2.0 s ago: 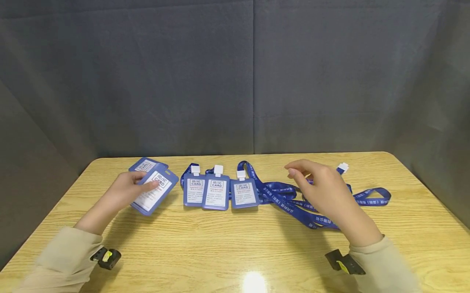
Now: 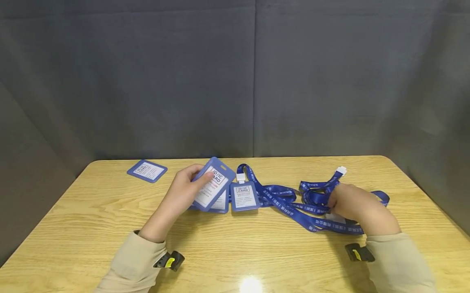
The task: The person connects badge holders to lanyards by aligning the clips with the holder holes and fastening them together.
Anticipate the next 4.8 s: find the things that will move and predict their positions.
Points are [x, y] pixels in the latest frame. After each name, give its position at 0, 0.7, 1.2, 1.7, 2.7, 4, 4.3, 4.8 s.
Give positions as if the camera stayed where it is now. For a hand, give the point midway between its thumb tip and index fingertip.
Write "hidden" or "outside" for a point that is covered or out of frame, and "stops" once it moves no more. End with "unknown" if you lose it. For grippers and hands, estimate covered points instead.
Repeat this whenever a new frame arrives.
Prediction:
blue ID badge holder: [211, 184] [217, 187] [218, 188] [220, 189] [221, 191] [223, 194] stops
blue lanyard with white clip: [319, 196] [321, 197] [320, 197] [315, 197] [313, 194] [298, 184] [292, 186] [283, 191]
left hand: [215, 171] [220, 174] [222, 176] [223, 176] [224, 178] [228, 181] stops
right hand: [326, 207] [328, 213] [326, 211] [315, 193] [308, 163] [278, 177] [274, 179] [265, 185]

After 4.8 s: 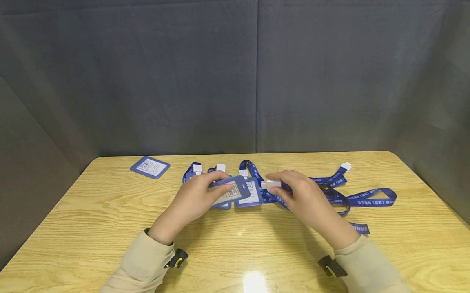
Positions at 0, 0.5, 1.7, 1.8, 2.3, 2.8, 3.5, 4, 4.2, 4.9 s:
blue ID badge holder: [227, 191] [231, 193] [236, 197] [236, 196] [238, 197] [240, 199] [243, 198] stops
blue lanyard with white clip: [286, 188] [280, 192] stops
left hand: [233, 181] [237, 185] [241, 189] [241, 188] [242, 189] [244, 189] [247, 190] stops
right hand: [268, 181] [262, 187] [259, 191] [259, 190] [260, 190] stops

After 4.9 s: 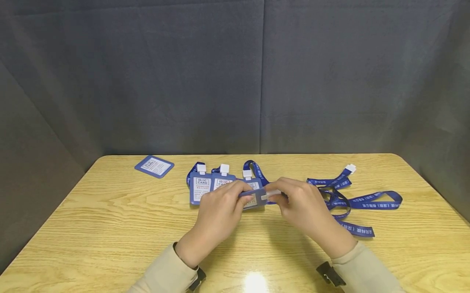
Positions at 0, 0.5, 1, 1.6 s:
blue ID badge holder: [249, 199] [247, 196] [243, 190] [228, 176]
blue lanyard with white clip: [281, 194] [286, 193] [285, 183] [291, 171]
left hand: [253, 192] [252, 187] [246, 180] [232, 166]
right hand: [268, 190] [266, 187] [283, 169] [303, 157]

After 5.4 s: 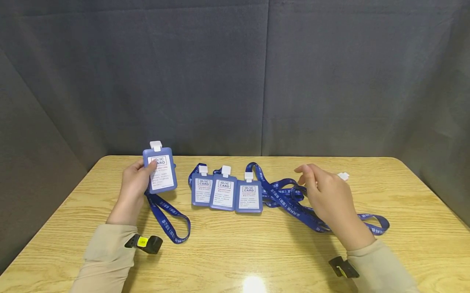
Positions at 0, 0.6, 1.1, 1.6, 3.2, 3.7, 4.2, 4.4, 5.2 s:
blue ID badge holder: [160, 170] [172, 183] [177, 189] [178, 191] stops
blue lanyard with white clip: [158, 208] [159, 208] [159, 210] [158, 212] [161, 196] stops
left hand: [159, 159] [170, 174] [175, 181] [175, 182] [145, 160] [155, 169] [150, 168] [154, 170] [160, 170]
right hand: [298, 167] [294, 170] [292, 172] [290, 173] [293, 174] [294, 173] [293, 175] stops

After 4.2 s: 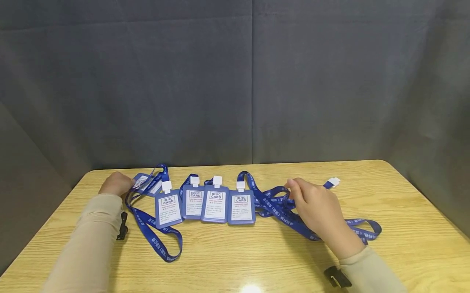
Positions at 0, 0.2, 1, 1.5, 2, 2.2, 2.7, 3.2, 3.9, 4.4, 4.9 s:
blue ID badge holder: [148, 184] [149, 184] [147, 181] [138, 174] [133, 161] [133, 158] [146, 161] [164, 166] [198, 187] [205, 206] [209, 209]
left hand: [139, 180] [143, 182] [149, 181] [139, 170] [135, 153] [137, 148] [151, 151] [168, 155] [206, 178] [219, 198] [221, 200]
right hand: [285, 182] [285, 182] [284, 184] [284, 184] [284, 184] [284, 184] [284, 185] [284, 186] [296, 180] [311, 179] [331, 179]

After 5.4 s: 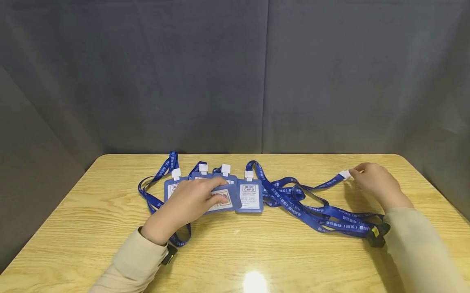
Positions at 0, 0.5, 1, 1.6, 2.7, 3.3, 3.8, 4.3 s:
blue lanyard with white clip: [317, 195] [317, 194] [319, 194] [323, 197] [313, 180] [309, 185] [299, 186] [312, 205]
right hand: [347, 169] [337, 175] [337, 178] [348, 158] [325, 130] [298, 144] [281, 163] [275, 174]

